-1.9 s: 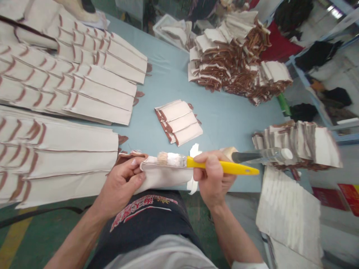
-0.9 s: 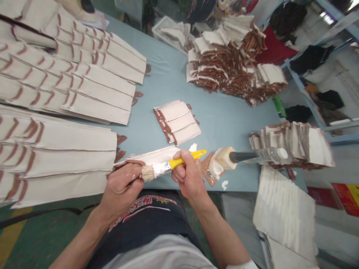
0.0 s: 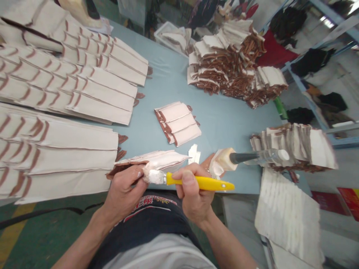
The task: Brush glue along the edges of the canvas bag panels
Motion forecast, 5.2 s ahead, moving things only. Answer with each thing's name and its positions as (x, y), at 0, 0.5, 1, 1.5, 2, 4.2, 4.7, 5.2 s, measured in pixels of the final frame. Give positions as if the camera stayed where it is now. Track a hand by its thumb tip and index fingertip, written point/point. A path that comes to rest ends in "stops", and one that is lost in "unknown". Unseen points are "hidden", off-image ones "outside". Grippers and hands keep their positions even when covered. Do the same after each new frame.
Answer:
yellow-handled glue brush: (188, 181) (184, 164) (200, 153) (214, 151) (202, 141) (164, 122) (163, 85) (162, 49)
cream canvas bag with brown trim: (151, 164) (155, 168) (156, 162) (157, 161) (172, 155) (131, 148) (132, 128) (142, 79)
left hand: (146, 173)/(152, 180) (145, 172)/(155, 171) (128, 176)/(133, 164) (112, 186)/(120, 188) (143, 168)/(148, 169) (116, 141)/(126, 137) (107, 119)/(122, 119) (131, 81)/(132, 84)
right hand: (184, 171)/(171, 179) (171, 168)/(168, 161) (189, 159)/(183, 159) (195, 158)/(192, 153) (189, 140)/(188, 142) (156, 120)/(159, 125) unknown

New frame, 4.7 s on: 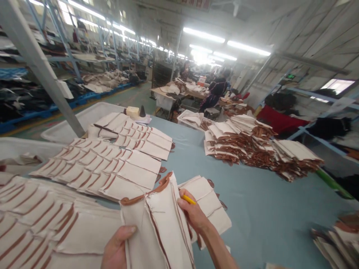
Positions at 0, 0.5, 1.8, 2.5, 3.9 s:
yellow-handled glue brush: (190, 170) (189, 138) (197, 143) (224, 199) outside
cream canvas bag with brown trim: (157, 228) (171, 159) (164, 142) stops
cream canvas bag with brown trim: (205, 207) (205, 207) (205, 207) (201, 203) outside
left hand: (137, 225)/(149, 213) (162, 162)/(162, 163) (161, 153)/(161, 154) (192, 206)/(192, 206) outside

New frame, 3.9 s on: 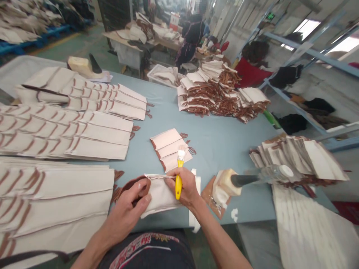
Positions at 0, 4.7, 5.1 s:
yellow-handled glue brush: (179, 174) (232, 214) (242, 201)
cream canvas bag with brown trim: (157, 194) hidden (166, 207)
right hand: (167, 179)/(169, 179) (233, 210)/(232, 211) (245, 197)/(236, 197)

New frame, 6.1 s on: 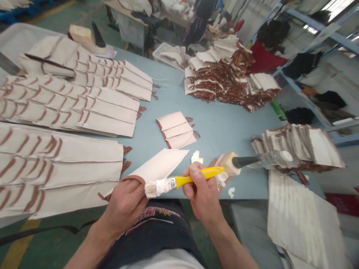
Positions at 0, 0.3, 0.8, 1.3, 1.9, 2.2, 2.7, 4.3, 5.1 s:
yellow-handled glue brush: (184, 180) (184, 178) (185, 176) (186, 171) (204, 164) (210, 165) (195, 156) (224, 231) (191, 157)
cream canvas bag with brown trim: (150, 172) (151, 169) (153, 164) (154, 160) (155, 160) (159, 161) (163, 177) (161, 194) (157, 194)
left hand: (143, 187)/(149, 198) (145, 186)/(151, 196) (145, 181)/(153, 188) (147, 177)/(157, 180) (151, 175)/(158, 183) (152, 162)/(151, 170) (155, 173)/(153, 176) (147, 199)/(147, 180) (148, 193)/(146, 182)
right hand: (193, 165)/(184, 181) (190, 163)/(184, 178) (191, 160)/(188, 175) (191, 151)/(189, 167) (203, 149)/(202, 162) (216, 148)/(209, 165) (206, 145)/(191, 157) (216, 243)/(190, 216) (182, 160)/(174, 151)

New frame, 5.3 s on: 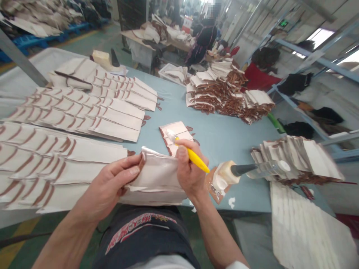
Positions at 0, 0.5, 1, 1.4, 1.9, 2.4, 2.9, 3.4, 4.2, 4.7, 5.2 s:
yellow-handled glue brush: (188, 152) (198, 142) (203, 159) (209, 179) (208, 165) (192, 165) (201, 166) (203, 163) (191, 139) (195, 199) (194, 190)
cream canvas bag with brown trim: (156, 178) (169, 173) (160, 179) (161, 174) (165, 172) (164, 179) (165, 176) (164, 180) (166, 174) (154, 191) (153, 184)
left hand: (145, 171)/(145, 166) (155, 184)/(156, 191) (156, 182)/(158, 190) (159, 179)/(160, 191) (160, 167)/(158, 173) (162, 177)/(155, 175) (160, 177)/(152, 172) (158, 180)/(150, 174) (156, 182)/(160, 191) (153, 187)/(155, 195) (149, 185)/(153, 191)
right hand: (181, 147)/(173, 144) (196, 137)/(188, 138) unknown

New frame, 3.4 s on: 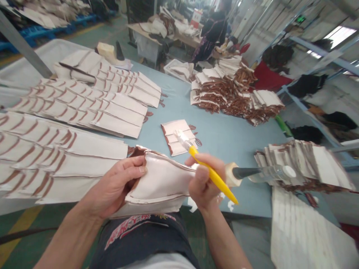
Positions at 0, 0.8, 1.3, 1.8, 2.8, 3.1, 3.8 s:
yellow-handled glue brush: (205, 166) (193, 139) (194, 204) (193, 194) (192, 175) (185, 170) (183, 165)
cream canvas bag with brown trim: (162, 182) (164, 174) (151, 191) (151, 183) (161, 189) (159, 188) (159, 185)
left hand: (155, 180)/(148, 173) (153, 182)/(158, 191) (150, 187)/(152, 195) (146, 184)/(150, 191) (153, 176)/(152, 176) (155, 178)/(152, 177) (152, 178)/(148, 174)
right hand: (197, 166)/(189, 159) (194, 136)/(188, 135) (183, 208)/(171, 205) unknown

